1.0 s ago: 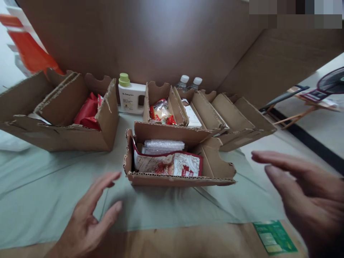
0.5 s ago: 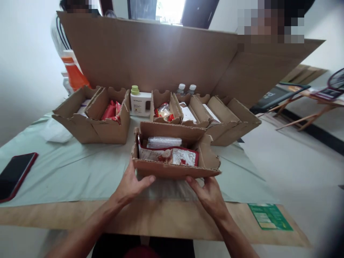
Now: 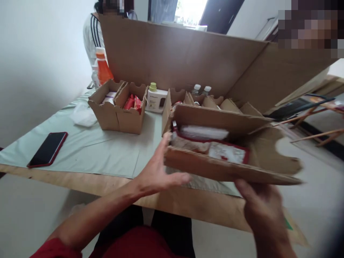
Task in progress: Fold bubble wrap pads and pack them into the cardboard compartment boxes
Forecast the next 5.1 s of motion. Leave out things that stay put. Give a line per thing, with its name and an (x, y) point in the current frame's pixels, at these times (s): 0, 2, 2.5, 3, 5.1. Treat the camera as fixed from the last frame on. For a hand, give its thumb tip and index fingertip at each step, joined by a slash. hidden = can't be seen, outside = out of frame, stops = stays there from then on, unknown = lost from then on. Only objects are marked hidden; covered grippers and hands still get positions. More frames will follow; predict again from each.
cardboard box with white-and-maroon pouch: (223, 149) (150, 135) (158, 135) (150, 128) (155, 103)
cardboard box with red snack packets: (131, 108) (131, 108) (131, 108) (131, 108) (123, 128)
right hand: (227, 169)/(225, 152) (172, 140)/(167, 132) unknown

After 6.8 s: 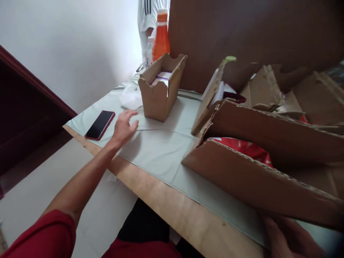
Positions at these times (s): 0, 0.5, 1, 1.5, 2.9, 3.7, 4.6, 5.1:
bubble wrap pad: (131, 98) (129, 100) (143, 146) (207, 243) (215, 216) (218, 223) (165, 184) (158, 158)
left hand: (138, 122)/(141, 115) (120, 95)/(121, 97) (151, 172)/(156, 172) (197, 250)/(217, 242) (186, 221)/(198, 199) (169, 182)/(164, 180) (146, 163)/(161, 154) (146, 172)/(146, 157)

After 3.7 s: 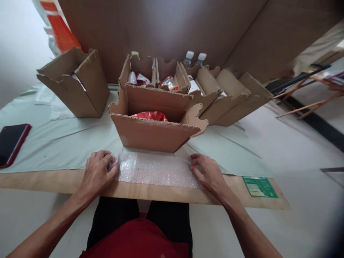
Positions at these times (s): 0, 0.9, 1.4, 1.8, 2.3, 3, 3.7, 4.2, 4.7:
cardboard box with red snack packets: (156, 120) (156, 120) (156, 120) (156, 120) (156, 120) (156, 120) (156, 120) (156, 120) (167, 122)
bubble wrap pad: (156, 170) (101, 163) (87, 146) (89, 145) (80, 152) (86, 156) (93, 158) (107, 176) (206, 91)
left hand: (115, 163)/(113, 163) (84, 155)/(95, 142) (89, 165)/(85, 152) (89, 166)/(83, 150) (89, 168)/(90, 158) (93, 171)/(90, 160) (84, 172)/(78, 158) (107, 186)/(105, 158) (132, 126)/(143, 117)
right hand: (194, 165)/(192, 166) (126, 188)/(122, 186) (121, 168)/(120, 155) (117, 166)/(107, 164) (112, 166)/(105, 161) (109, 169)/(104, 164) (112, 162)/(105, 158) (131, 188)/(122, 178) (212, 99)/(210, 89)

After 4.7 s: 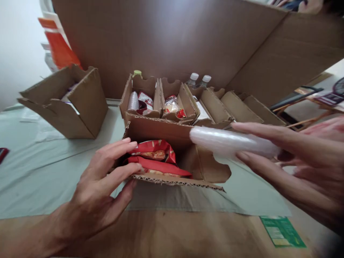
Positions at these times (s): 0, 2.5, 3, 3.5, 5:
cardboard box with red snack packets: (172, 158) (196, 106) (94, 170) (82, 161) (104, 106)
bubble wrap pad: (232, 143) hidden (130, 140) (101, 130) (110, 92)
right hand: (239, 152)/(230, 131) (321, 172)/(251, 138) (133, 173)/(134, 154) (98, 151)/(109, 123) (125, 146)/(119, 145)

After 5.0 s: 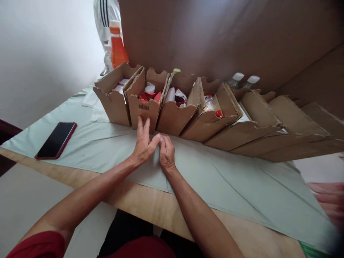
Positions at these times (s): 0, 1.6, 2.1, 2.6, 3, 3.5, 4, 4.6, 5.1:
cardboard box with purple-and-white packs: (116, 95) (127, 145) (215, 143) (215, 143) (215, 143) (210, 143) (206, 139) stops
bubble wrap pad: (100, 112) (100, 112) (100, 112) (108, 112) (156, 177) (177, 190) (177, 190) (172, 187) (169, 187)
left hand: (159, 135)/(151, 117) (66, 135)/(97, 131) (137, 131)/(141, 129) (108, 126)/(107, 129) (186, 193)/(184, 196) (172, 156)/(168, 137) (163, 157)/(161, 139) (153, 178)/(158, 174) (142, 163)/(142, 162)
right hand: (161, 137)/(155, 136) (164, 181)/(163, 157) (243, 184)/(238, 170) (227, 181)/(237, 173) (231, 192)/(231, 183) (220, 175)/(225, 161) (222, 178)/(226, 164) (204, 203)/(198, 194) (196, 189)/(194, 189)

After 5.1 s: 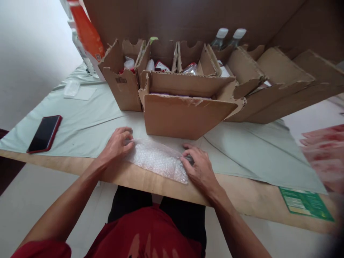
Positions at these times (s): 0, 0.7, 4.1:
bubble wrap pad: (157, 159) (174, 165) (202, 84)
left hand: (131, 142)/(131, 142) (144, 156)/(150, 155) (167, 81)/(168, 81)
right hand: (183, 156)/(182, 158) (157, 171)/(151, 164) (235, 78)/(233, 92)

